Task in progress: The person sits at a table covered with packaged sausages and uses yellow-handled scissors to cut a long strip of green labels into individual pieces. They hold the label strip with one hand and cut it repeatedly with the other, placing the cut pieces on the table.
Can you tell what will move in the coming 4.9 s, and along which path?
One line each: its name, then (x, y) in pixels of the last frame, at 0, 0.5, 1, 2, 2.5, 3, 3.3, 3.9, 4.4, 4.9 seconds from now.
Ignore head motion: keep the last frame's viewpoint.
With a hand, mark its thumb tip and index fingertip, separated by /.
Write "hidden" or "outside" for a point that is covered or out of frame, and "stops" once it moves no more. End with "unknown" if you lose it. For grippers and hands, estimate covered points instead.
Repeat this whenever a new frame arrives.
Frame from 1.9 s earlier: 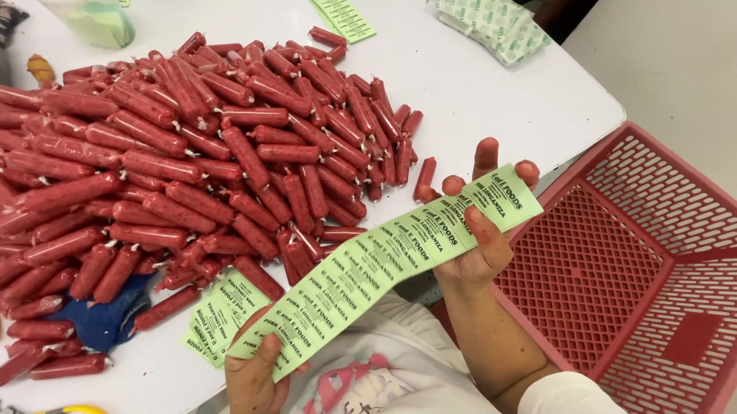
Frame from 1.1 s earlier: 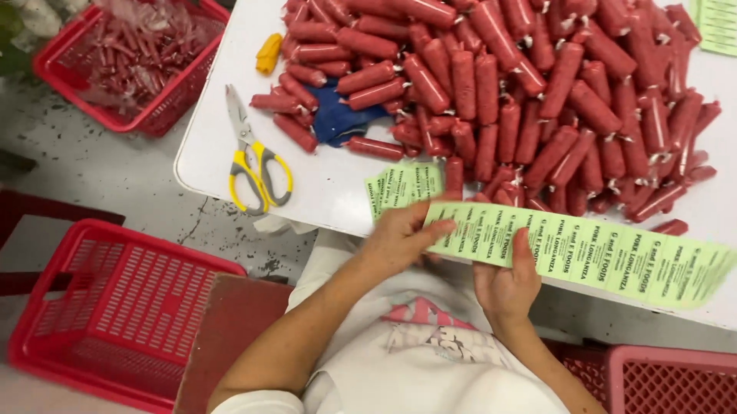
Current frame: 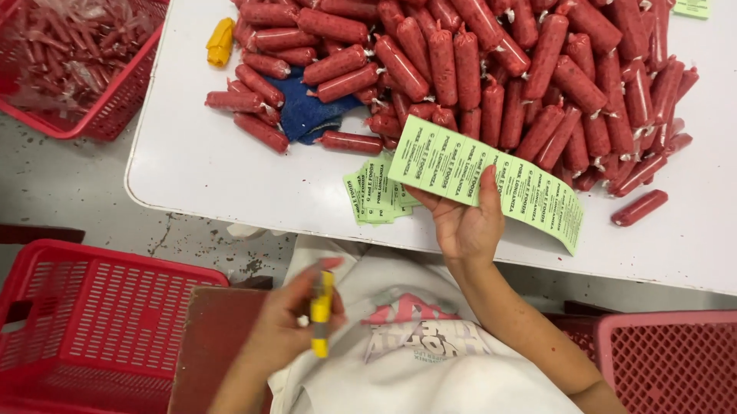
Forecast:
long green label strip: (489, 181) (476, 185) (482, 191) (471, 200) (467, 206) (468, 211) (481, 212) (509, 186) (512, 193) (507, 199)
yellow-handled scissors: (321, 297) (384, 256) (389, 250) (389, 250) (388, 247) (389, 246) (387, 247) (401, 260) (409, 255) (410, 254)
left hand: (340, 320)/(336, 269) (374, 308)/(377, 247) (387, 293)/(388, 243) (393, 297)/(392, 249) (392, 293)/(390, 243) (393, 287)/(393, 243) (387, 288)/(386, 246) (390, 306)/(398, 252) (396, 299)/(406, 243) (397, 294)/(409, 246)
right hand: (491, 170)/(465, 147) (486, 177)/(458, 155) (487, 186)/(466, 166) (479, 193)/(462, 165) (468, 196)/(451, 168) (462, 201)/(443, 189) (460, 200)/(441, 187) (515, 170)/(501, 138) (510, 181)/(501, 147) (505, 187)/(502, 158)

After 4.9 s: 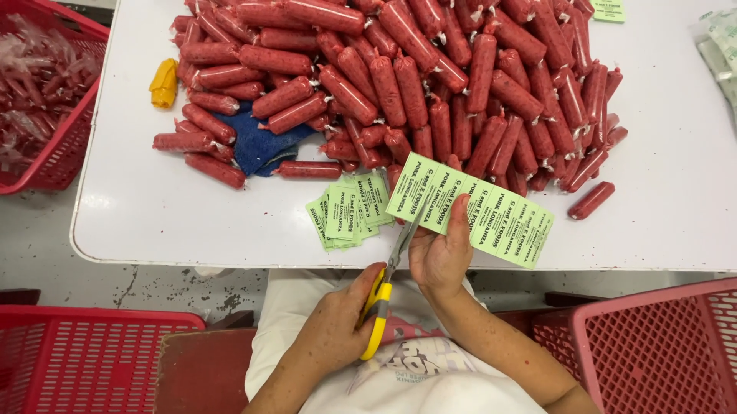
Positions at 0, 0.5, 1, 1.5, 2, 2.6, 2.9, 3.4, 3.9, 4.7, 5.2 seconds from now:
long green label strip: (470, 210) (458, 219) (444, 222) (430, 230) (443, 226) (456, 243) (448, 231) (475, 178) (466, 199) (460, 207) (441, 220)
yellow-handled scissors: (386, 274) (385, 278) (378, 277) (368, 274) (363, 270) (390, 208) (365, 194) (391, 304) (387, 277) (388, 280) (380, 281)
left hand: (377, 317)/(383, 267) (388, 316)/(385, 270) (384, 316)/(378, 270) (379, 313)/(372, 267) (377, 310)/(366, 268) (397, 253)/(380, 202) (373, 239)/(354, 195) (366, 347)/(380, 288) (369, 324)/(386, 260) (390, 316)/(389, 264) (387, 318)/(381, 267)
right hand: (466, 200)/(460, 171) (455, 207)/(442, 180) (436, 211)/(421, 178) (392, 235)/(406, 205) (408, 211)/(395, 185) (432, 241)/(419, 197) (439, 231)/(434, 196) (488, 178)/(478, 153) (480, 198)/(452, 177) (466, 204)/(451, 168) (438, 213)/(421, 188)

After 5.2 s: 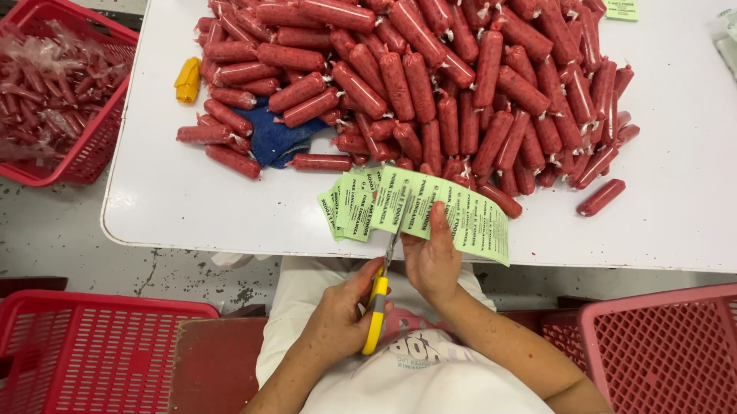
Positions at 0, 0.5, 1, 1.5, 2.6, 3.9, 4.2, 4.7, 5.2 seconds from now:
long green label strip: (443, 213) (431, 227) (433, 226) (454, 225) (498, 177) (466, 189) (447, 198) (431, 214) (416, 220)
yellow-handled scissors: (383, 271) (375, 268) (370, 265) (357, 260) (396, 284) (396, 260) (388, 262) (378, 270) (371, 265)
left hand: (389, 306)/(385, 257) (384, 304)/(378, 261) (381, 297)/(373, 257) (372, 304)/(357, 254) (375, 319)/(392, 267) (395, 293)/(398, 246) (396, 296)/(391, 249) (386, 303)/(382, 259) (381, 299)/(373, 257)
right hand: (440, 206)/(424, 182) (412, 213)/(399, 188) (403, 214)/(388, 200) (424, 206)/(399, 186) (513, 178)/(490, 149) (485, 190)/(478, 160) (461, 199)/(443, 177) (434, 210)/(423, 180) (400, 238)/(405, 213)

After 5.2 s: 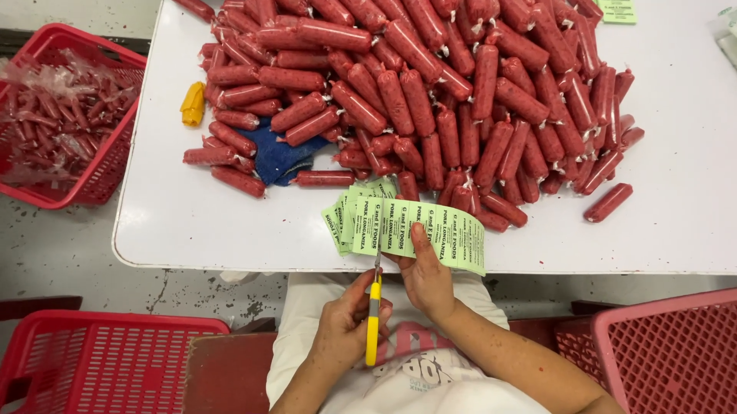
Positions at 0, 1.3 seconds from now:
long green label strip: (420, 231) (477, 246)
yellow-handled scissors: (377, 278) (365, 228)
left hand: (387, 312)/(378, 270) (386, 261)/(363, 214)
right hand: (405, 250)/(409, 225) (448, 239)/(431, 200)

